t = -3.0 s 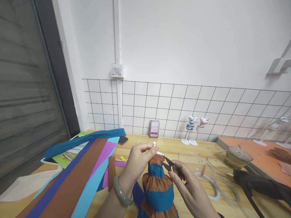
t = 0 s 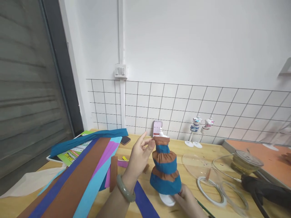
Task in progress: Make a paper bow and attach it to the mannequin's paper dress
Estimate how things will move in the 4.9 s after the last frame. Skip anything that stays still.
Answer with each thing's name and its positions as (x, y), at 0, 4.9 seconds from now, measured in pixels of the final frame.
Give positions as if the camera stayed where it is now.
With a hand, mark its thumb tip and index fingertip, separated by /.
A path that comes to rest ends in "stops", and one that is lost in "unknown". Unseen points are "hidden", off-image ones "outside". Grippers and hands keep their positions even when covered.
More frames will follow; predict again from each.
small mannequin in brown and teal paper dress: (165, 167) (175, 156)
left hand: (154, 142)/(146, 131) (163, 156)/(165, 142)

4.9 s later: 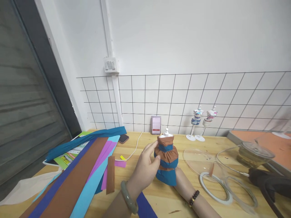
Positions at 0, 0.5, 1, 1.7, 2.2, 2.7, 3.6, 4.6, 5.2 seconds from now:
short dark blue paper strip: (145, 206) (145, 206) (145, 206) (145, 206) (145, 206) (145, 206) (145, 206) (146, 213) (158, 206)
left hand: (159, 156)/(161, 140) (161, 158)/(160, 142) (156, 158)/(154, 137) (152, 161)/(151, 139) (156, 160)/(154, 141) (154, 159)/(153, 140) (156, 160)/(166, 145) (139, 152)/(140, 144) (121, 200)/(126, 197)

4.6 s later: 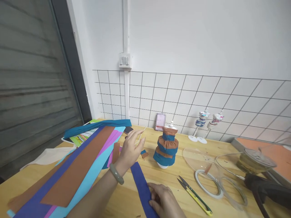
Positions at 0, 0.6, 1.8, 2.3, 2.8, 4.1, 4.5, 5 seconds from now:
short dark blue paper strip: (143, 189) (154, 187) (151, 185) (150, 186) (153, 188) (141, 171) stops
short brown paper piece: (116, 153) (116, 153) (114, 157) (117, 149) (137, 155) (156, 179) (149, 186) (147, 185)
left hand: (143, 139)/(145, 132) (124, 175)/(128, 174) (115, 172)/(117, 170) (115, 160)/(118, 150) (132, 165)/(138, 157) (151, 189)/(153, 183) (149, 179)/(148, 185) (149, 183)/(148, 178)
right hand: (155, 204)/(146, 185) (164, 188)/(159, 180) (164, 187)/(159, 185) (163, 188)/(158, 186) (164, 186)/(161, 180) (158, 183)/(159, 172) (157, 184)/(158, 173) (155, 186)/(154, 178)

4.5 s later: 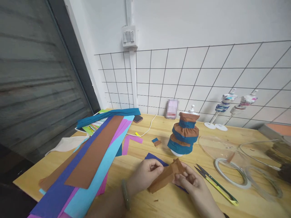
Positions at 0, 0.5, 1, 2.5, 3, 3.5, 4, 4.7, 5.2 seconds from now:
short dark blue paper strip: (157, 160) (157, 160) (167, 170) (170, 161) stops
short brown paper piece: (167, 176) (164, 174) (146, 152) (163, 178) (163, 178) (163, 178) (163, 178) (159, 177) (158, 178)
left hand: (165, 168)/(164, 173) (166, 172)/(163, 166) (148, 148)/(146, 142) (155, 175)/(155, 157) (152, 175)/(155, 155) (151, 174)/(155, 155) (152, 174)/(154, 156) (151, 175)/(154, 157) (118, 152)/(120, 144)
right hand: (175, 173)/(174, 162) (173, 175)/(170, 167) (182, 180)/(176, 179) (176, 173)/(173, 166) (177, 175)/(172, 168) (176, 175)/(172, 168) (176, 176)/(172, 170) (169, 186)/(164, 187) (170, 187)/(165, 189)

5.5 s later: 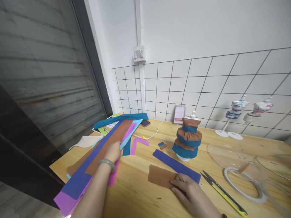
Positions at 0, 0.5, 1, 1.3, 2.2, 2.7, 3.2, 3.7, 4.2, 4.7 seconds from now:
short brown paper piece: (162, 177) (162, 177) (162, 177) (162, 177) (166, 178) (161, 171) (167, 171) (168, 170) (167, 170) (165, 170)
short teal paper piece: (127, 148) (128, 150) (131, 146) (152, 157) (175, 172) (170, 189) (167, 187) (163, 184) (166, 186) (162, 185)
left hand: (119, 148)/(122, 148) (125, 155)/(125, 154) (125, 150)/(128, 151) (143, 163)/(146, 166) (162, 181)/(165, 182) (160, 174)/(165, 175) (164, 173)/(170, 177) (165, 183)/(167, 179) (165, 187)/(166, 183) (164, 167)/(168, 173)
right hand: (173, 186)/(169, 187) (174, 186)/(169, 188) (174, 185)/(169, 182) (173, 182)/(169, 182) (181, 171)/(176, 170) (176, 181)/(173, 182) (174, 180)/(171, 182) (174, 183)/(171, 166) (179, 180)/(177, 168) (178, 179)/(175, 165)

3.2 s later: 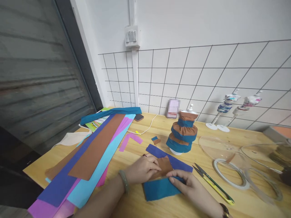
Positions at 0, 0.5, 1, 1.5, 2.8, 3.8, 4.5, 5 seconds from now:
short teal paper piece: (162, 188) (157, 184) (160, 185) (156, 186) (160, 176) (159, 174) stops
left hand: (158, 170)/(164, 173) (159, 180)/(161, 176) (158, 184)/(160, 180) (158, 165)/(162, 170) (157, 175)/(163, 160) (155, 176)/(160, 158) stops
right hand: (169, 177)/(165, 178) (168, 179)/(164, 161) (172, 176)/(170, 163) (172, 175)/(169, 161) (171, 169)/(169, 160) stops

